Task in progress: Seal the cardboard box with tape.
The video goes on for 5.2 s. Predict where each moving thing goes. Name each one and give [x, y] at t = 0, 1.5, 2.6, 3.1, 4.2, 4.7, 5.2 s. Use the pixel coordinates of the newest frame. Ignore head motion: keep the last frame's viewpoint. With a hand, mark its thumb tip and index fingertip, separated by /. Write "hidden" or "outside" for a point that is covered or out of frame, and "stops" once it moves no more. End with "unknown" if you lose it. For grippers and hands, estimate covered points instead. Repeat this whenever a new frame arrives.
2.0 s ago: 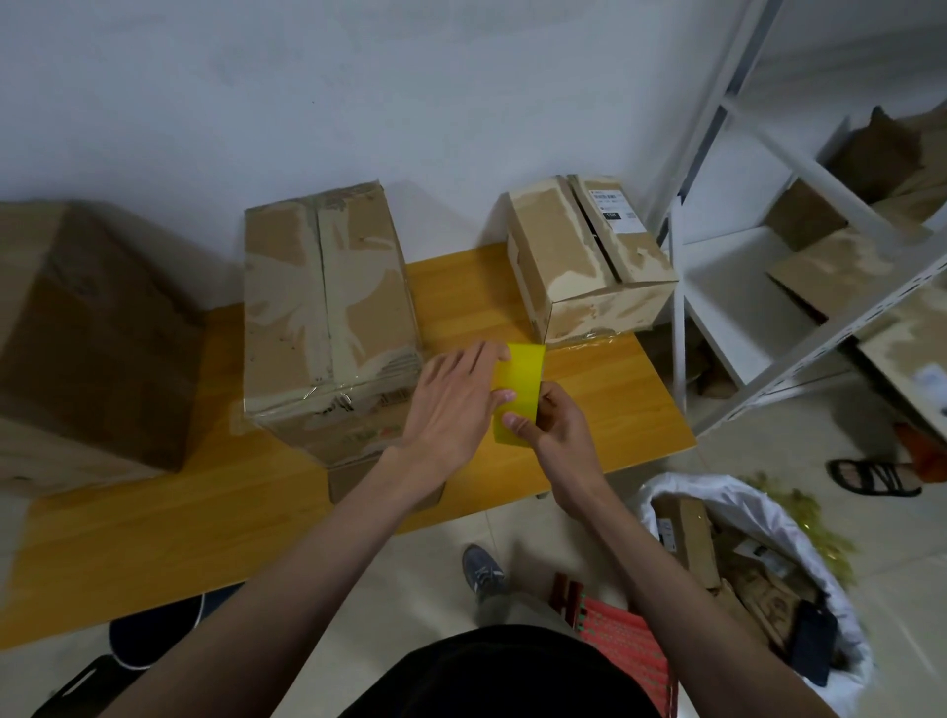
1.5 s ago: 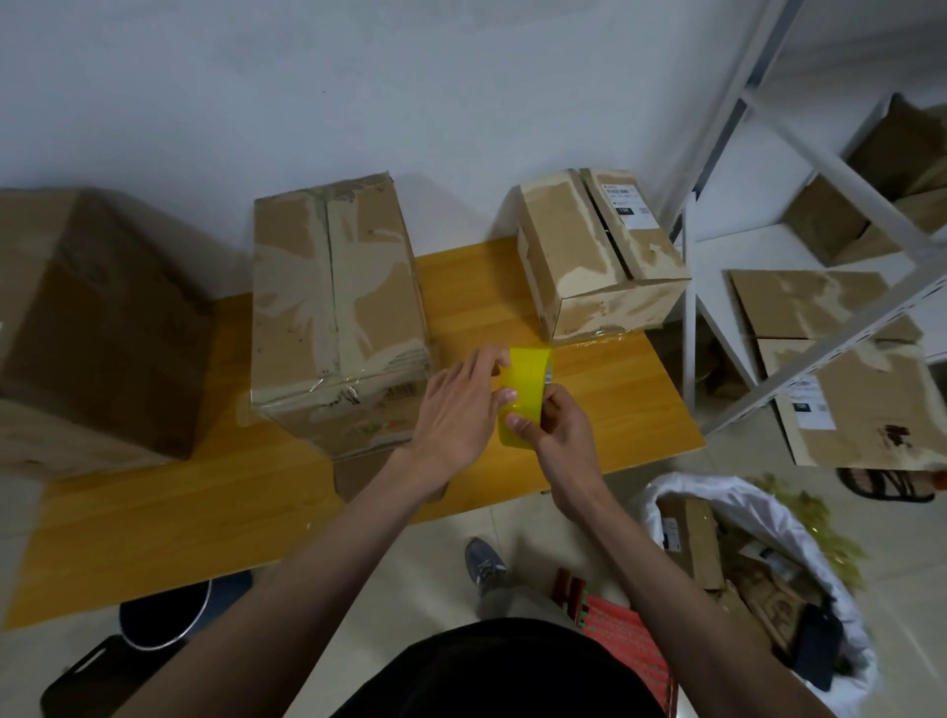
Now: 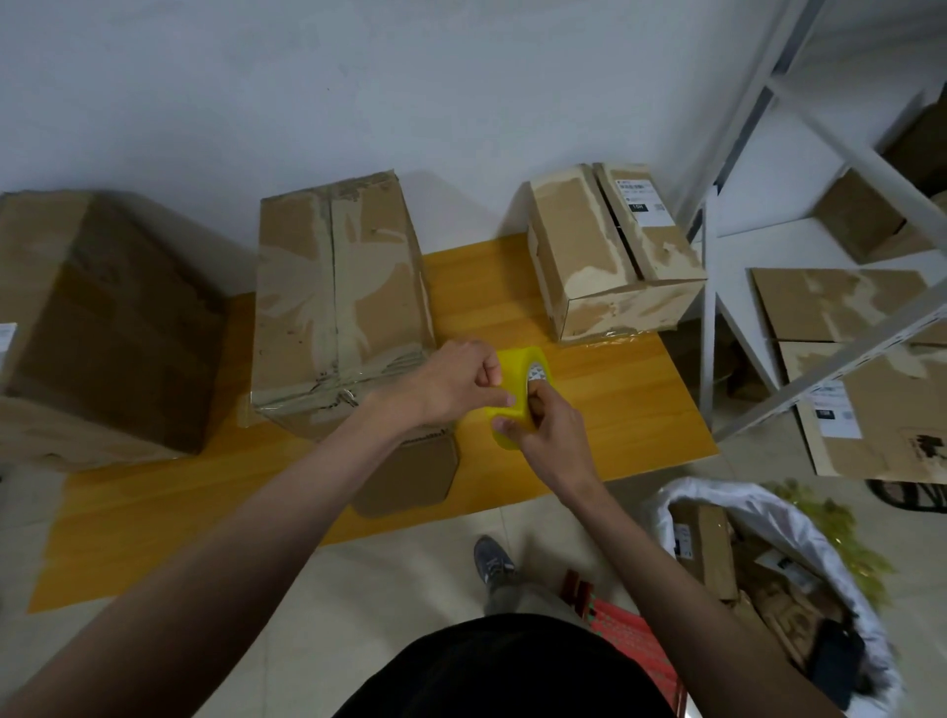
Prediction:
yellow tape roll: [521, 394] [597, 411] [580, 419] stops
left hand: [509, 395]/[494, 387] [498, 414]/[505, 369] [350, 433]/[328, 367] [323, 385]/[328, 359] [265, 412]/[261, 394] [275, 413]/[262, 393] [257, 416]/[265, 404]
right hand: [492, 416]/[519, 409] [585, 431]/[585, 404] [411, 408]/[389, 353] [365, 370]/[367, 362] [400, 384]/[412, 380] [404, 379]/[409, 377] [431, 378]/[409, 367]

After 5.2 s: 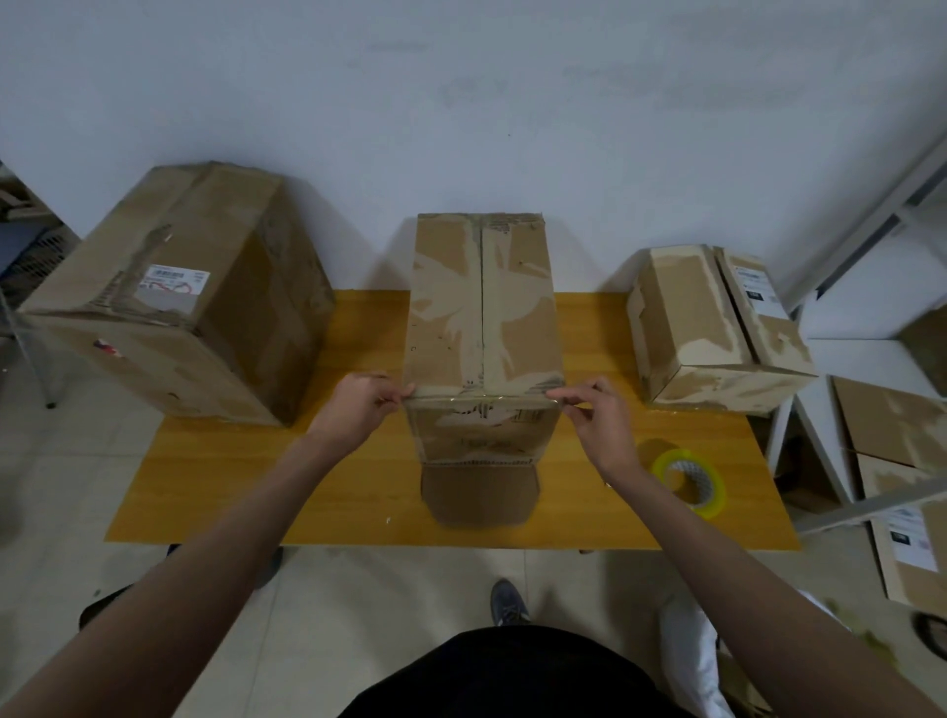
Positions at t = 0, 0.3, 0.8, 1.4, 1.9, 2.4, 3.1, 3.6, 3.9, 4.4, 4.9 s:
medium long cardboard box: [482, 330] [482, 330] [482, 330] [482, 330] [482, 326] [475, 328] [457, 335] [456, 345] [450, 347] [442, 347] [442, 347]
left hand: [397, 404]/[406, 395] [405, 399]/[414, 385] [430, 407]/[424, 391] [482, 408]/[478, 398] [494, 398]/[481, 393] [481, 393]/[462, 393] [492, 406]/[456, 336] [416, 408]/[418, 322] [427, 401]/[415, 318] [599, 379]/[599, 326] [637, 440]/[648, 408]
right hand: [567, 407]/[550, 393] [567, 397]/[561, 397] [543, 410]/[557, 405] [511, 400]/[516, 403] [542, 399]/[539, 381] [519, 419]/[530, 404] [543, 279]/[545, 256] [552, 321]/[569, 303] [551, 346]/[560, 323] [649, 389]/[661, 342] [713, 482]/[722, 449]

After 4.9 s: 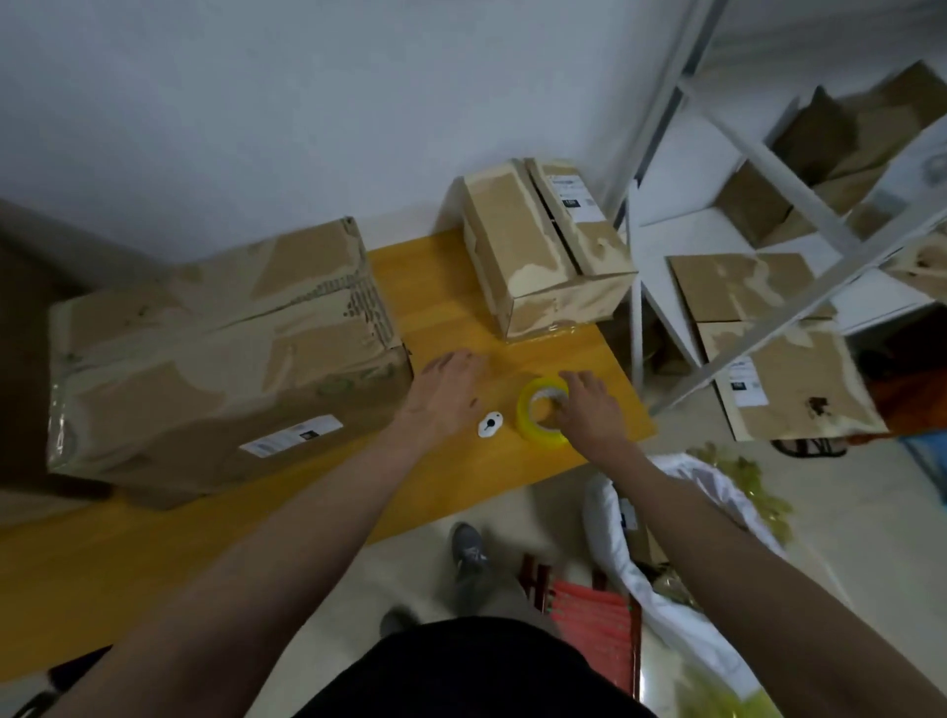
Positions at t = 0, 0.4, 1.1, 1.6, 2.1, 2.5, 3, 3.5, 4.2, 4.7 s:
yellow tape roll: [547, 410] [550, 408] [521, 361] [454, 306] [407, 294] [413, 299] [415, 294] [385, 278] [362, 260] [373, 264]
left hand: [476, 396]/[481, 359] [468, 406]/[466, 376] [498, 338]/[495, 320] [425, 274]/[424, 272] [359, 243]/[367, 253] [350, 207]/[345, 215] [326, 181]/[320, 181] [351, 207]/[335, 197] [335, 199]/[346, 181] [338, 256]/[359, 217]
right hand: [560, 410]/[564, 374] [541, 443]/[537, 413] [526, 392]/[529, 367] [458, 336]/[460, 324] [411, 288]/[407, 276] [408, 254]/[415, 264] [376, 259]/[413, 273] [327, 225]/[381, 249] [337, 229]/[378, 246] [359, 274]/[390, 252]

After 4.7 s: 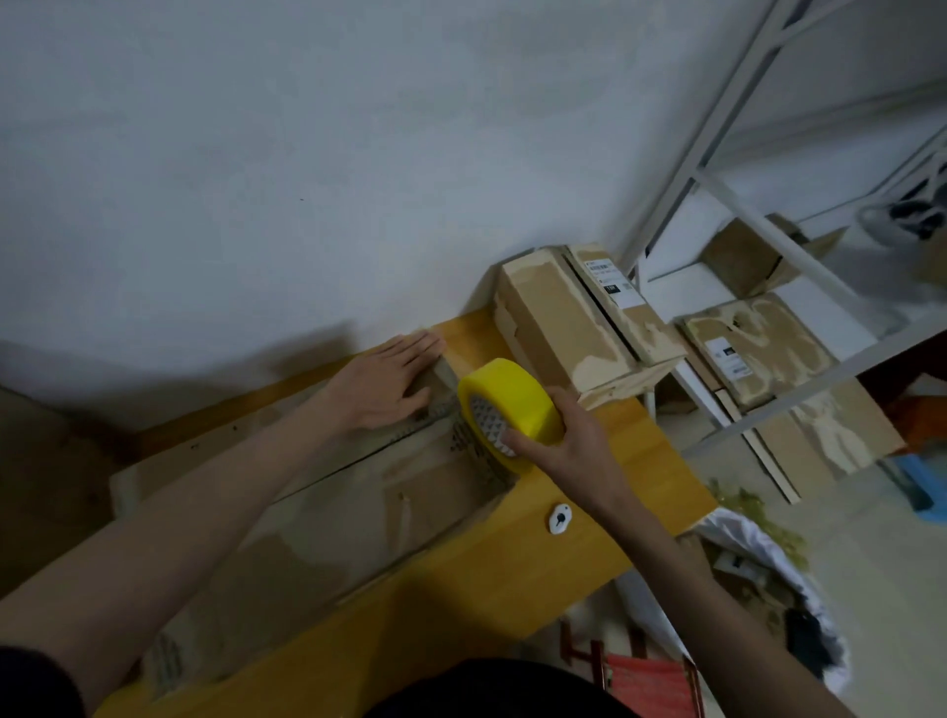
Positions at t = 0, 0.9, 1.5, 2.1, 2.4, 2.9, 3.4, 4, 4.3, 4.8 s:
yellow tape roll: [509, 413] [541, 457] [564, 512] [552, 500] [548, 482] [529, 506] stops
small white oval cutter: [559, 518] [559, 518] hidden hidden hidden hidden hidden [555, 525] [563, 470] [564, 455]
left hand: [432, 385]/[441, 337] [476, 445]/[485, 385] [479, 453]/[485, 380] [506, 485]/[508, 409] [500, 460]/[498, 393] [499, 459]/[503, 402] [500, 460]/[502, 406] [497, 458]/[499, 403] [507, 464]/[497, 402] [539, 521]/[507, 478]
right hand: [501, 429]/[519, 396] [526, 453]/[555, 426] [548, 499]/[575, 491] [541, 488]/[570, 458] [537, 474]/[567, 474] [521, 510]/[546, 482] [564, 477]/[541, 498] [565, 524]/[559, 512] [563, 468]/[558, 467] [573, 460]/[561, 451]

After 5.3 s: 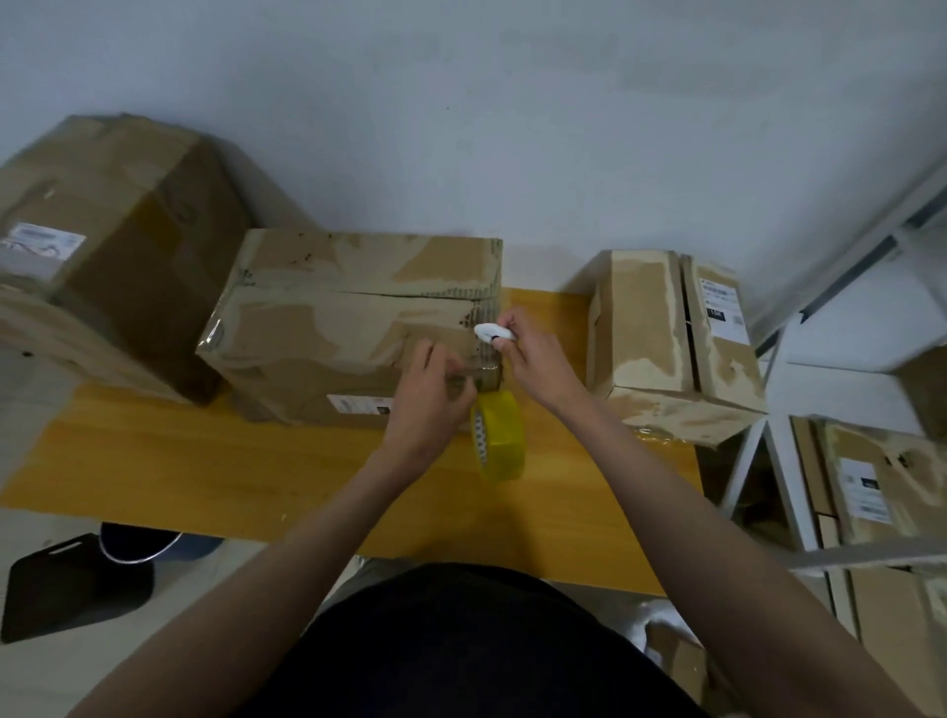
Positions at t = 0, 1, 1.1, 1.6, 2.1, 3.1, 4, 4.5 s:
yellow tape roll: [499, 434] [497, 428] [500, 432] [502, 435] [501, 433] [490, 435] [535, 462] [557, 466]
small white oval cutter: [493, 333] [511, 324] [515, 344] [505, 374] [562, 459] hidden hidden hidden
left hand: [470, 384]/[460, 373] [510, 427]/[448, 344] [511, 426]/[445, 346] [516, 426]/[446, 351] [517, 423]/[445, 347] [514, 435]/[475, 360] [520, 415]/[523, 424] [551, 421]/[547, 426]
right hand: [499, 338]/[503, 333] [516, 326]/[499, 314] [517, 343]/[501, 335] [502, 375]/[495, 367] [564, 458]/[564, 449] [497, 416]/[515, 407] [545, 440]/[554, 415] [568, 455]/[575, 453]

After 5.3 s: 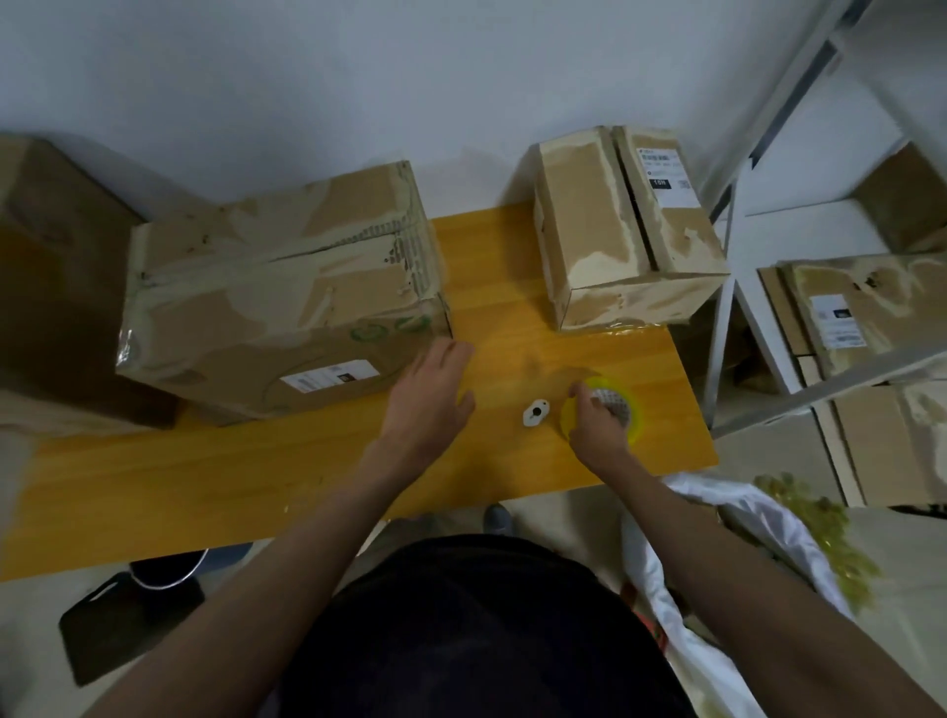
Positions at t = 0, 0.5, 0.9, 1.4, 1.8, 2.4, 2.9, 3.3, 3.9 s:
left hand: [469, 389]/[470, 350] [419, 303]/[411, 266] [418, 305]/[407, 269] [417, 304]/[408, 266] [406, 232]/[406, 203] [412, 193]/[401, 149] [413, 196]/[398, 168] [415, 197]/[414, 159] [436, 271]/[443, 247]
right hand: [590, 429]/[574, 396] [466, 284]/[436, 258] [427, 285]/[423, 250] [407, 221]/[406, 195] [432, 260]/[426, 226] [412, 199]/[409, 178] [408, 154]/[404, 159] [431, 239]/[424, 215] [435, 265]/[439, 252]

